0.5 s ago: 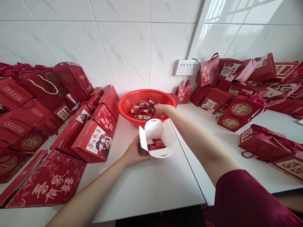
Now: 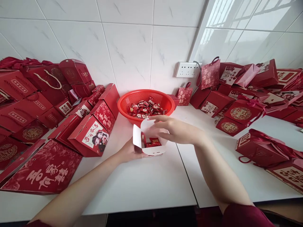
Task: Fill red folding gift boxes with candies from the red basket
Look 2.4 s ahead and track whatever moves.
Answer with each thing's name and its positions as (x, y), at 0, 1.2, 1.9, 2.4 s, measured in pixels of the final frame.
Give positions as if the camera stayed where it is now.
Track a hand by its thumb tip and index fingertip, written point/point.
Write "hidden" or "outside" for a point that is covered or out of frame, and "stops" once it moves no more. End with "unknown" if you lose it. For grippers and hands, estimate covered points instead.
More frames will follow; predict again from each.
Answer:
left hand: (148, 156)/(151, 138) (141, 146)/(143, 134) (143, 146)/(147, 140) (145, 147)/(148, 137)
right hand: (159, 133)/(149, 133) (152, 139)/(154, 135) (157, 135)/(145, 128) (155, 136)/(150, 139)

